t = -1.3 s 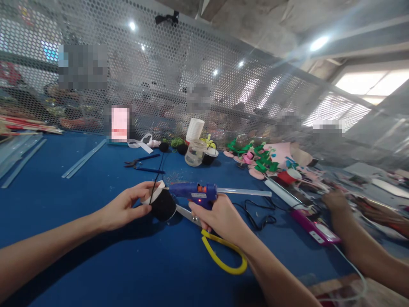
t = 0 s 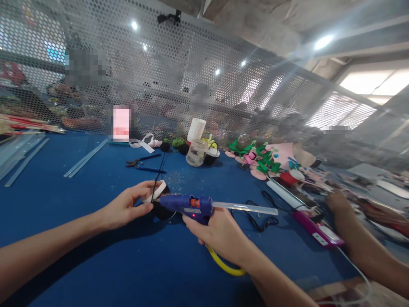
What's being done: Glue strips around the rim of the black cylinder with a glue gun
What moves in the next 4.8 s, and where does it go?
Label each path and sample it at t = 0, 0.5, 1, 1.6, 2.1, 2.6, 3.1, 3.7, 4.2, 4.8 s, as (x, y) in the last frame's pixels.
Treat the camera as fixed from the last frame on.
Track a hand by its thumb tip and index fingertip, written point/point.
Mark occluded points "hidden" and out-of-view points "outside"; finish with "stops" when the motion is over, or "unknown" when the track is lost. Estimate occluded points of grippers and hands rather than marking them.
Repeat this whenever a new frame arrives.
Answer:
blue hot glue gun: (192, 206) (197, 191) (202, 179) (189, 178) (193, 181) (199, 185) stops
black cylinder with white rim: (161, 200) (163, 201) (163, 202) (161, 203) (162, 207) (166, 213) (169, 214) (161, 218) (164, 215) (161, 218)
left hand: (155, 204)/(145, 209) (155, 205)/(144, 210) (155, 204)/(146, 210) (153, 209)/(148, 215) (155, 206)/(153, 212) (160, 211)/(151, 218) (159, 212)/(150, 222) (166, 219)/(168, 217) (162, 218)/(164, 219) (162, 208)/(153, 217)
right hand: (186, 216)/(191, 224) (192, 203)/(197, 213) (196, 185)/(200, 187) (185, 176)/(186, 182) (165, 183)/(169, 188) (176, 186)/(175, 188) (178, 186)/(178, 195) (168, 196)/(165, 196) (171, 195)/(168, 195) (168, 199)/(167, 200)

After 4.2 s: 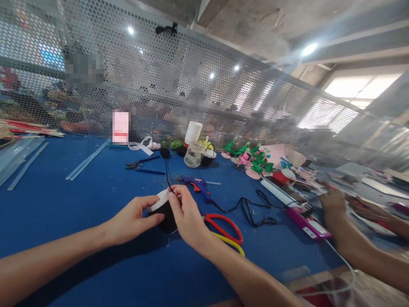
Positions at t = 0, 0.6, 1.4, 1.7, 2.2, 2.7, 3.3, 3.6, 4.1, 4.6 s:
black cylinder with white rim: (166, 213) (163, 216) (168, 216) (168, 213) (168, 208) (168, 206) stops
left hand: (164, 215)/(165, 217) (164, 206)/(155, 214) (162, 213)/(154, 218) (161, 210)/(153, 216) (160, 205)/(153, 213) (162, 201)/(156, 209) (160, 198)/(153, 206) (161, 198)/(154, 206) (158, 200)/(149, 208) (157, 204)/(147, 209)
right hand: (171, 194)/(169, 194) (169, 198)/(168, 199) (133, 167)/(140, 169) (186, 165)/(188, 169) (203, 190)/(200, 183) (192, 194)/(186, 197) (190, 203)/(195, 213) (191, 205)/(196, 214) (191, 206)/(198, 217) (191, 205)/(198, 217)

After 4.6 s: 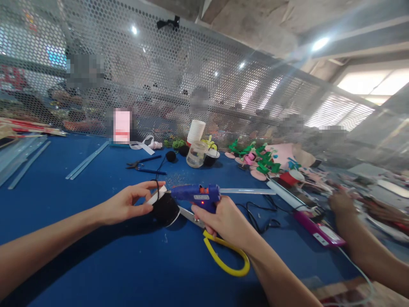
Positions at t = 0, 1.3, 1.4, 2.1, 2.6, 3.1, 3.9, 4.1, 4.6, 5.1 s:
blue hot glue gun: (201, 194) (201, 195) (200, 198) (201, 192) (201, 192) (198, 199) (199, 189) (199, 189) (204, 178) (192, 183)
right hand: (192, 208)/(199, 221) (193, 209)/(199, 221) (192, 211)/(198, 221) (193, 205)/(200, 217) (193, 204)/(199, 217) (190, 211)/(197, 222) (193, 202)/(198, 214) (193, 202)/(198, 213) (199, 183)/(202, 190) (193, 181)/(193, 187)

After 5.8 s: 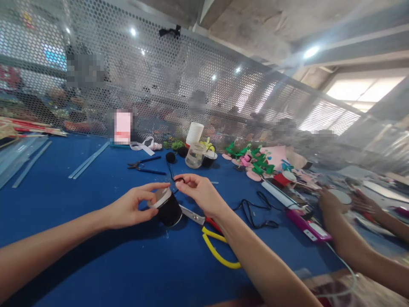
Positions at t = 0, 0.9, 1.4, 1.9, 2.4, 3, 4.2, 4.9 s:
black cylinder with white rim: (168, 207) (169, 208) (169, 207) (168, 207) (168, 204) (166, 211) (165, 216) (173, 224)
left hand: (158, 210)/(151, 215) (158, 210)/(151, 214) (157, 210)/(149, 214) (161, 210)/(146, 213) (159, 210)/(163, 202) (166, 213)/(160, 213) (165, 209)/(159, 214) (168, 218)/(161, 223)
right hand: (175, 184)/(181, 188) (180, 183)/(182, 188) (173, 182)/(176, 188) (171, 184)/(175, 194) (175, 184)/(176, 193) (169, 193)/(171, 200) (166, 196)/(168, 203) (165, 194)/(161, 197)

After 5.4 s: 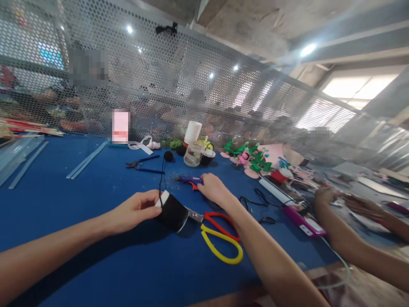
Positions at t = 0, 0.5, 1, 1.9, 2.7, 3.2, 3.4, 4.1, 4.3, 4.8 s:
blue hot glue gun: (195, 181) (201, 169) (193, 192) (191, 198) (193, 194) (190, 198) (189, 200) (194, 186) stops
black cylinder with white rim: (172, 211) (168, 205) (162, 194) stops
left hand: (165, 208)/(159, 213) (160, 203)/(154, 209) (156, 193)/(150, 201) (155, 196)/(152, 203) (155, 198)/(153, 204) (155, 196)/(152, 203) (155, 196)/(152, 204) stops
right hand: (199, 184)/(197, 185) (200, 182)/(201, 176) (185, 201)/(187, 205) (185, 202)/(183, 204) (186, 200)/(190, 209) (185, 204)/(183, 208) (185, 204)/(183, 210) (187, 195)/(190, 201) (188, 196)/(192, 205) (188, 197)/(188, 203)

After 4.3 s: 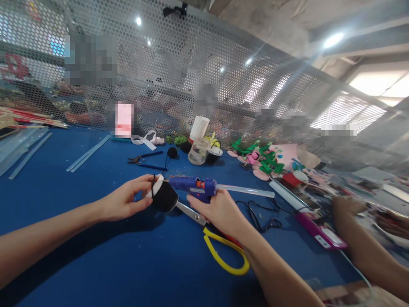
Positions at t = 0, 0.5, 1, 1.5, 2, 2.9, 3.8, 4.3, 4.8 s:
blue hot glue gun: (197, 187) (197, 190) (195, 196) (195, 196) (196, 184) (204, 180) (201, 183) (200, 184) hidden
black cylinder with white rim: (164, 194) (164, 195) (163, 194) (163, 194) (163, 194) (164, 194) (164, 202) (163, 206) (165, 210)
left hand: (155, 197)/(152, 204) (155, 198)/(152, 204) (154, 197)/(151, 204) (154, 197)/(153, 203) (155, 198)/(152, 204) (155, 197)/(150, 203) (153, 210)/(154, 217) (152, 210)/(153, 215) (156, 206)/(153, 212)
right hand: (189, 197)/(194, 206) (190, 198)/(190, 204) (189, 203)/(192, 212) (188, 204)/(190, 212) (188, 194)/(194, 205) (193, 193)/(196, 194) (177, 176)/(175, 182) (157, 185)/(158, 195) (176, 181)/(178, 185)

